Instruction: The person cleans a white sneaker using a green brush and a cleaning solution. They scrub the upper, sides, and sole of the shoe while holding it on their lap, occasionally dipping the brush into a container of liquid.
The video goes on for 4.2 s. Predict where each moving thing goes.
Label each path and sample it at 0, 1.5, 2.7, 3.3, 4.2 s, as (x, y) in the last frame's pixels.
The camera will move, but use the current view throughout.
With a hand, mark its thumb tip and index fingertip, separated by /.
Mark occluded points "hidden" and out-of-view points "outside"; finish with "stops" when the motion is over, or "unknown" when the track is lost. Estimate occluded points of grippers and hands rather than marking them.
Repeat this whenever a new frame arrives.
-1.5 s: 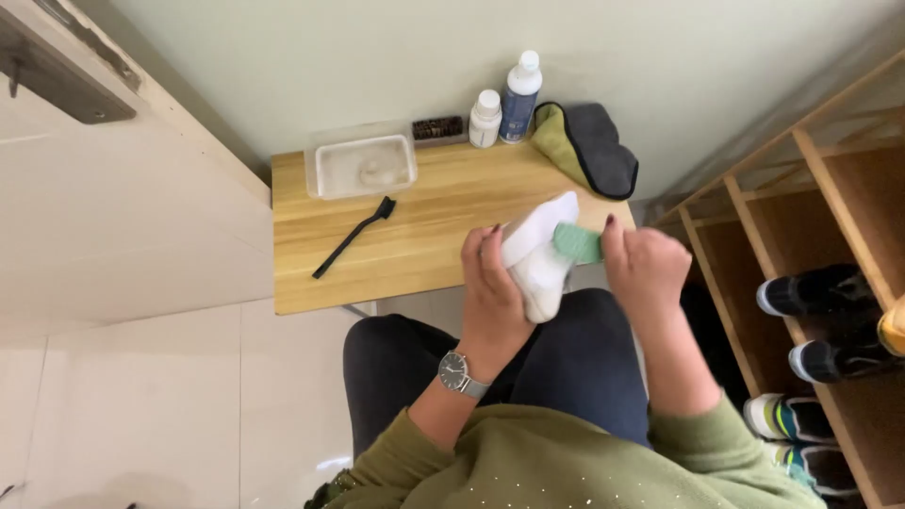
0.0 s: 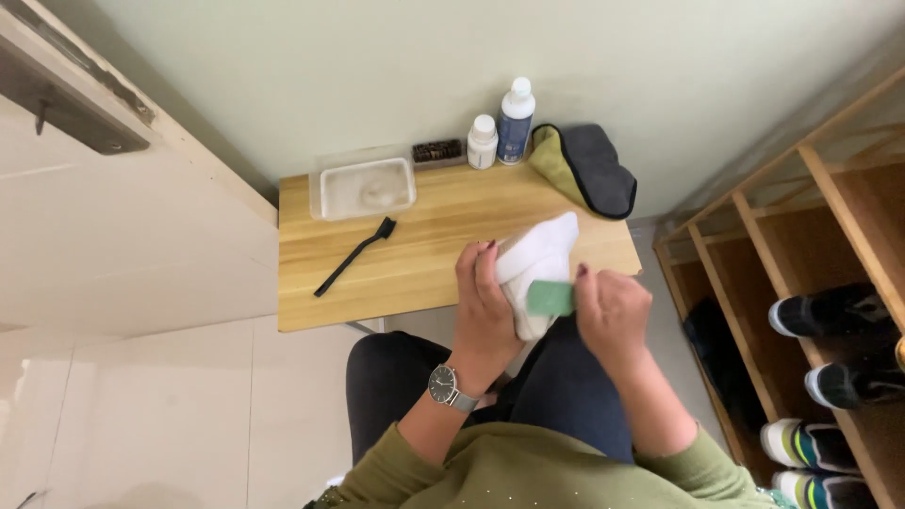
green brush: (554, 298) (584, 255) (554, 292) (573, 272) (562, 295)
right hand: (580, 270)/(588, 303) (604, 239)/(610, 276) (580, 267)/(587, 310) (599, 263)/(592, 249) (583, 266)/(597, 297)

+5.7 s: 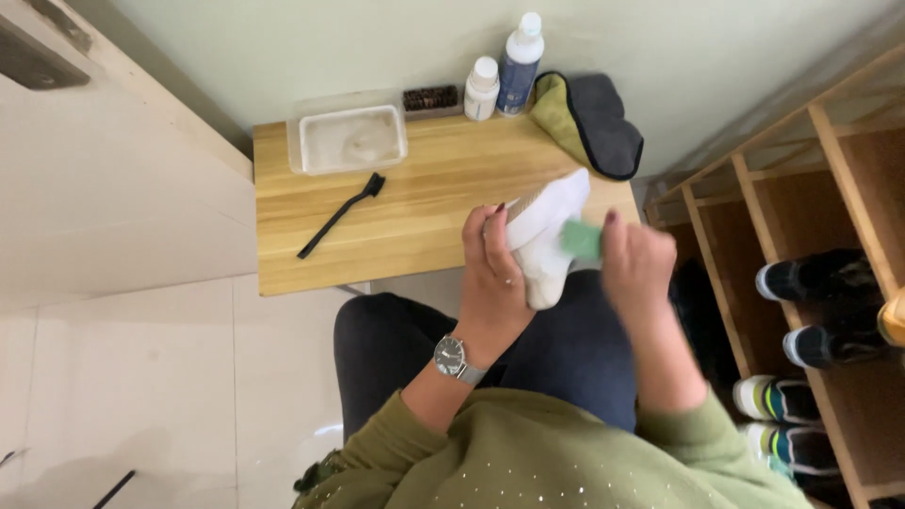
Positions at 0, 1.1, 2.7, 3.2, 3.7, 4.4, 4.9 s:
green brush: (584, 242) (566, 262) hidden hidden (624, 320) (573, 251) (571, 247)
right hand: (613, 229)/(610, 212) (589, 237)/(599, 281) unknown

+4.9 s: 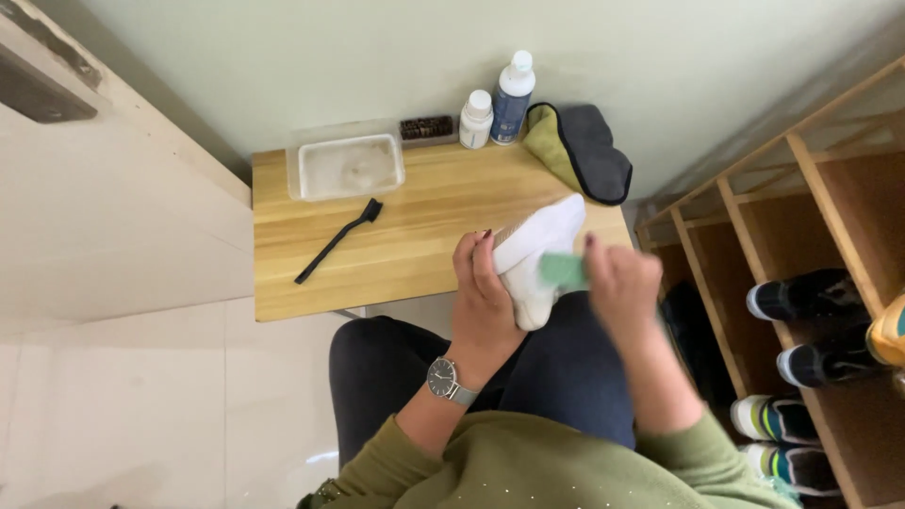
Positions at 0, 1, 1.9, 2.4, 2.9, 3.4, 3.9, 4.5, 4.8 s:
green brush: (566, 271) (575, 252) (536, 303) (558, 279) (571, 254) (575, 247) (557, 283) (565, 255) (572, 245)
left hand: (535, 290)/(487, 231) (534, 295)/(489, 231) (538, 296)/(499, 237) (533, 296)/(496, 232) (533, 297)/(485, 233) (536, 299)/(488, 236) (544, 288)/(487, 234) (528, 292)/(469, 227) (537, 292)/(474, 229)
right hand: (604, 260)/(584, 237) (612, 249)/(594, 226) (569, 267)/(580, 311) (587, 260)/(587, 264) (592, 242)/(590, 242) (595, 230)/(586, 270) (577, 261)/(581, 287) (582, 239)/(578, 279) (593, 235)/(580, 270)

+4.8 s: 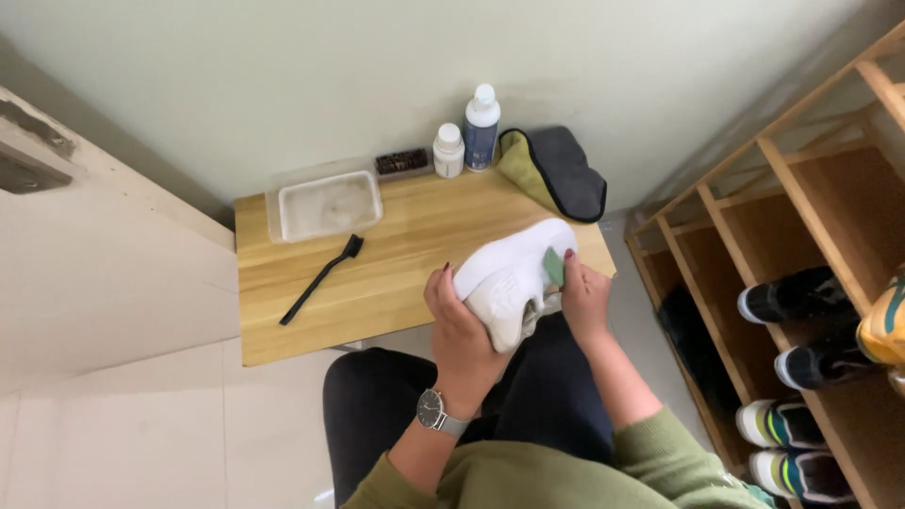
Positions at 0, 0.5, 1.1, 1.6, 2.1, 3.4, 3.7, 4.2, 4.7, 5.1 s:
white sneaker: (511, 281) (513, 278) (525, 298) (525, 313) (519, 312) (512, 290) (510, 295) (509, 287) (506, 289) (511, 295)
green brush: (554, 267) (548, 289) (570, 292) (567, 301) (558, 317) (540, 312) (554, 298) (512, 326) (512, 327) (558, 271)
left hand: (516, 321)/(446, 264) (513, 318)/(448, 261) (501, 304)/(488, 261) (501, 307)/(494, 269) (489, 310)/(483, 273) (501, 306)/(461, 265) (502, 315)/(464, 270) (498, 309)/(456, 264) (504, 313)/(457, 268) (507, 320)/(460, 274)
right hand: (573, 256)/(565, 291) (562, 278)/(561, 263) (588, 256)/(600, 298) (589, 269)/(589, 271) (578, 289)/(580, 303) (562, 284)/(562, 279) (569, 271)/(580, 293) (540, 293)/(557, 320) (542, 296)/(556, 331) (575, 248)/(587, 284)

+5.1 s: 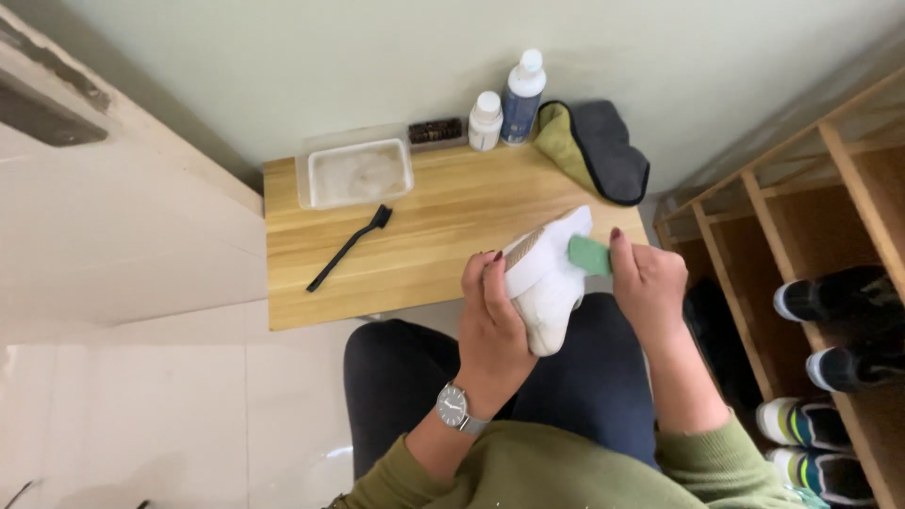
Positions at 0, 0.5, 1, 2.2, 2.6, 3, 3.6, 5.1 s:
white sneaker: (547, 280) (551, 270) (556, 264) (544, 266) (545, 265) (543, 264) (548, 260) (577, 283)
green brush: (593, 256) (566, 306) (555, 304) (566, 289) (590, 237) (593, 236) (589, 241) (596, 292)
left hand: (539, 304)/(496, 255) (541, 303)/(497, 245) (543, 295)/(502, 239) (548, 303)/(486, 243) (552, 307)/(487, 245) (554, 305)/(484, 246) (553, 302)/(487, 241) (552, 281)/(545, 233)
right hand: (614, 233)/(622, 271) (600, 280)/(601, 289) (592, 274)/(600, 305) (591, 269)/(591, 272) (613, 230)/(611, 265) (617, 231)/(604, 266) (608, 235)/(601, 269) (635, 257)/(635, 272)

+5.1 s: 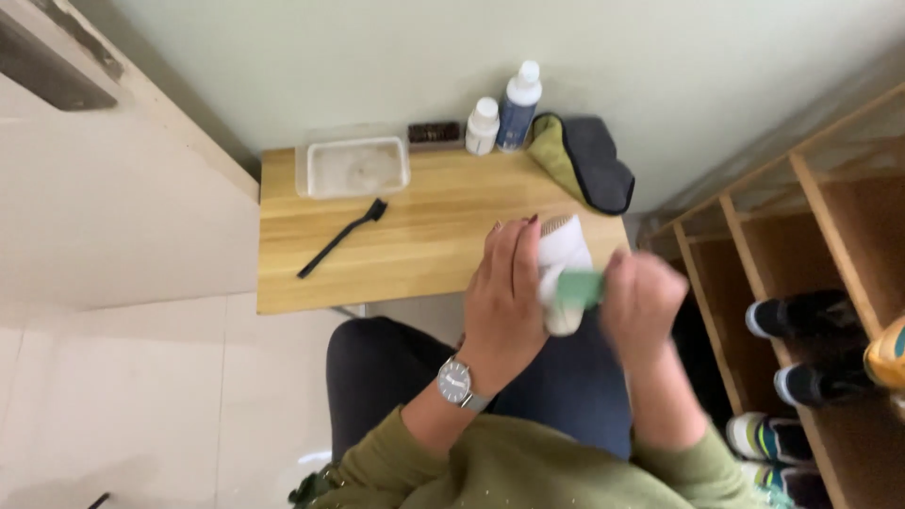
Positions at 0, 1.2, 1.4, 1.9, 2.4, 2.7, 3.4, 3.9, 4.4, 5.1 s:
white sneaker: (563, 269) (547, 273) (549, 269) (528, 265) (512, 265) (507, 262) (514, 260) (521, 264) (542, 289) (541, 291)
green brush: (580, 288) (580, 288) (594, 261) (570, 258) (551, 267) (547, 270) (558, 260) (566, 245) (583, 289) (569, 296)
left hand: (539, 268)/(535, 219) (528, 270)/(516, 228) (526, 267)/(517, 228) (525, 276)/(488, 226) (530, 291)/(454, 240) (521, 297)/(448, 240) (514, 301)/(449, 245) (525, 303)/(458, 245) (540, 305)/(501, 250) (520, 277)/(521, 246)
right hand: (617, 256)/(617, 271) (603, 261)/(603, 298) (617, 242)/(615, 283) (592, 241)/(588, 281) (573, 267)/(570, 247) (563, 254)/(551, 278) (575, 251)/(572, 277) (588, 236)/(590, 272) (596, 257)/(609, 287) (609, 286)/(595, 270)

